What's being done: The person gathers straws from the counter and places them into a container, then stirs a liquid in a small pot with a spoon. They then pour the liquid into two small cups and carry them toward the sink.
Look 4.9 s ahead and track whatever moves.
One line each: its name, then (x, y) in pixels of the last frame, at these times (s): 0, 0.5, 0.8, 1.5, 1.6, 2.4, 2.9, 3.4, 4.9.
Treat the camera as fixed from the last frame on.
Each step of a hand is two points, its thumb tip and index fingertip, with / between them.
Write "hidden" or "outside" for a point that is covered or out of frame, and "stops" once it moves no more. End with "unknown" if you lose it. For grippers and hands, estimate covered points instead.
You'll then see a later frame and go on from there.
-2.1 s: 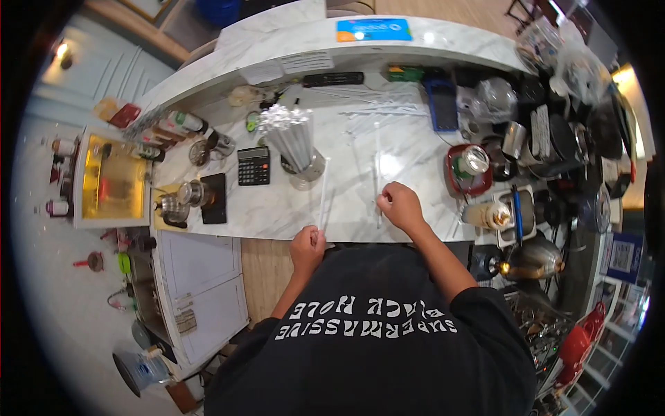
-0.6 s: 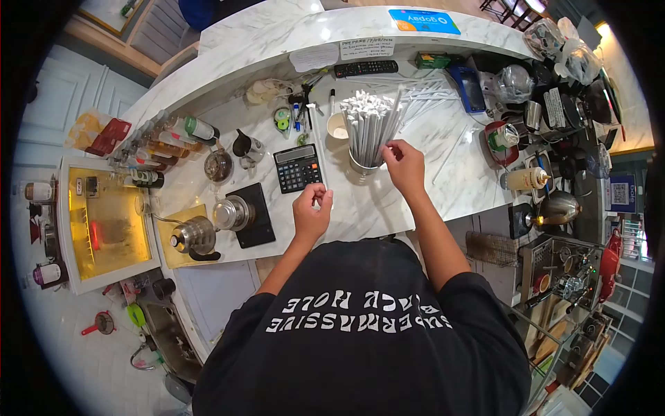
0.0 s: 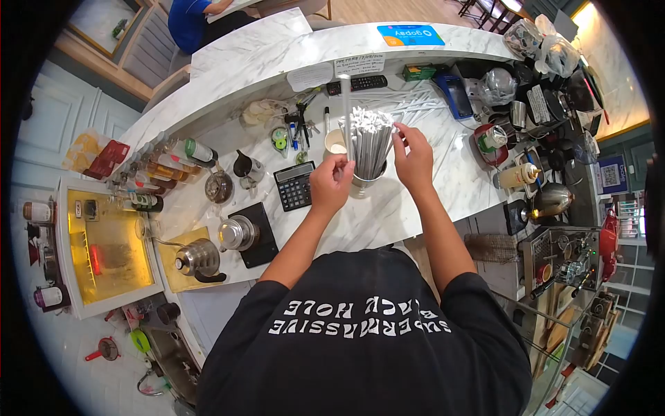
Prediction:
white paper-wrapped straw: (347, 116) (361, 128) (357, 148) hidden hidden hidden hidden hidden hidden
left hand: (351, 161)/(346, 160) (361, 163)/(355, 160) (359, 165)/(353, 161) (368, 164)/(358, 158) (368, 162)/(357, 157) (371, 160)/(366, 156) (361, 160)/(344, 139) (361, 159)/(346, 138) (332, 226)/(306, 204)
right hand: (395, 134)/(395, 123) (390, 143)/(391, 131) (389, 141)/(393, 130) (386, 141)/(391, 132) (385, 141)/(389, 132) (385, 160)/(385, 156) (389, 149)/(406, 128) (371, 150)/(376, 116) (389, 208)/(406, 179)

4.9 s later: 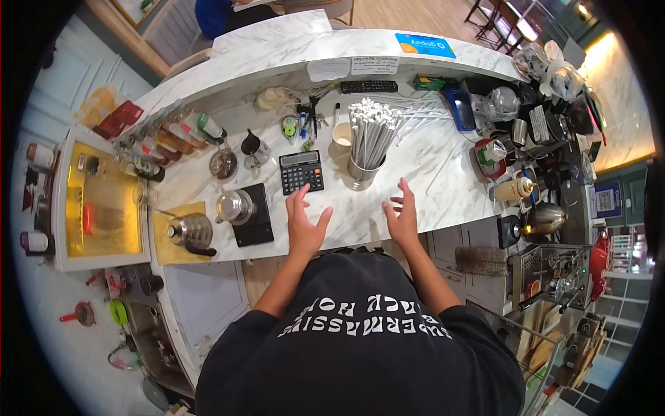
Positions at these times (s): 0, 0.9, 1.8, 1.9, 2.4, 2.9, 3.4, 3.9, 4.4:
round steel lid: (230, 206) (230, 206) (227, 205) (225, 205) (242, 195) (287, 215) stops
left hand: (330, 208)/(309, 183) (288, 299)/(278, 287) (194, 259)/(191, 245) (197, 254)/(194, 241) (200, 238)/(198, 226) (204, 211)/(202, 202) (208, 186)/(205, 180) (207, 204)/(202, 193) (210, 210)/(207, 201)
right hand: (387, 201)/(406, 175) (328, 278)/(322, 270) (217, 213)/(218, 185) (217, 215)/(215, 185) (225, 210)/(232, 176) (279, 226)/(279, 199) (283, 222)/(275, 198) (253, 152)/(261, 143) (247, 145)/(249, 143)

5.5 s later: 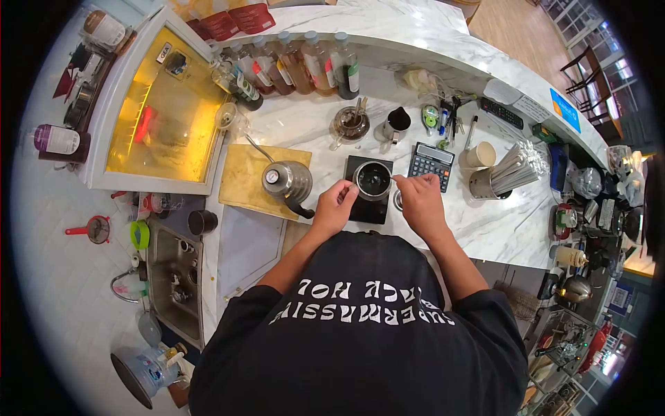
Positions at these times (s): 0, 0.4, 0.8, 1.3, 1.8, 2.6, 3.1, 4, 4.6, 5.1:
left hand: (356, 187)/(355, 191) (356, 185)/(354, 189) (355, 186)/(354, 187) (353, 189)/(352, 186) (351, 190)/(349, 184) (351, 191)/(349, 184) (350, 191)/(347, 183) (354, 195)/(348, 180) (351, 193)/(344, 178) (350, 197)/(339, 178)
right hand: (406, 190)/(397, 176) (409, 190)/(399, 175) (410, 190)/(399, 176) (406, 187)/(394, 175) (411, 179)/(398, 171) (405, 177)/(394, 173) (406, 167)/(402, 165) (415, 181)/(408, 178) (414, 176)/(408, 174) (415, 171)/(408, 170)

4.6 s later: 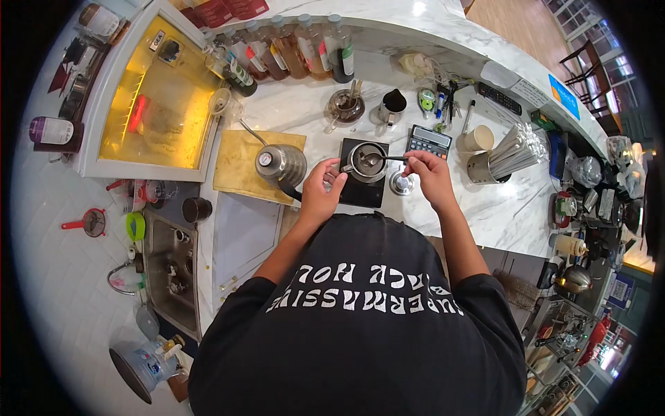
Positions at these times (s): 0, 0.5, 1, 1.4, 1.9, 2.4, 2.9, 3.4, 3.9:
metal spoon: (390, 158) (392, 156) (393, 156) (395, 158) (397, 155) (419, 108) (399, 99) stops
round steel filter press disc: (369, 160) (371, 160) (373, 159) (375, 161) (381, 159) (402, 111) (395, 101) stops
left hand: (345, 174)/(338, 159) (344, 178)/(333, 159) (346, 181)/(333, 158) (344, 177)/(332, 155) (329, 170)/(329, 154) (322, 159)/(320, 147) (320, 154)/(318, 144) (320, 154)/(319, 146) (323, 155)/(323, 148)
right hand: (410, 156)/(403, 155) (411, 151)/(404, 150) (417, 151)/(408, 151) (417, 156)/(409, 154) (420, 150)/(412, 150) (440, 106)/(433, 105) (418, 97)/(412, 97) stops

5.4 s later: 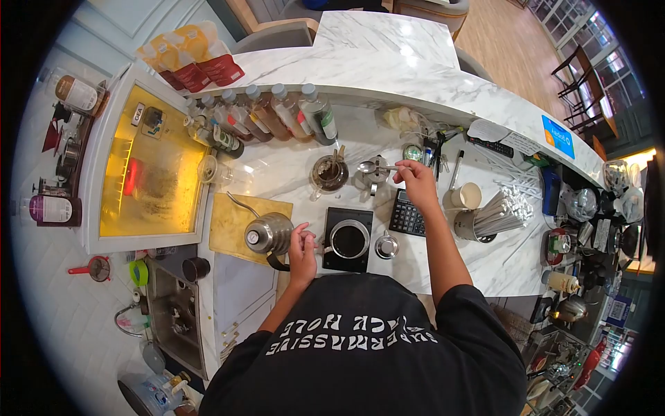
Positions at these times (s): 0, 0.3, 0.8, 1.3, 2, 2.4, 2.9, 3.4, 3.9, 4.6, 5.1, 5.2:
metal spoon: (381, 167) (382, 168) (390, 172) (410, 184) (361, 252) (360, 250) (360, 250) (354, 250) (351, 245) stops
left hand: (308, 233)/(308, 222) (308, 234)/(307, 223) (310, 233)/(309, 223) (310, 237)/(311, 226) (328, 255)/(326, 244) (327, 248)/(325, 245) (330, 246)/(326, 246) stops
right hand: (401, 165)/(395, 164) (400, 165)/(395, 164) (407, 170)/(401, 168) (426, 189)/(423, 185) (369, 261)/(368, 252) (371, 261)/(370, 254) (368, 262)/(367, 254) (363, 260)/(363, 252) (357, 255)/(358, 245) (352, 263)/(350, 255) stops

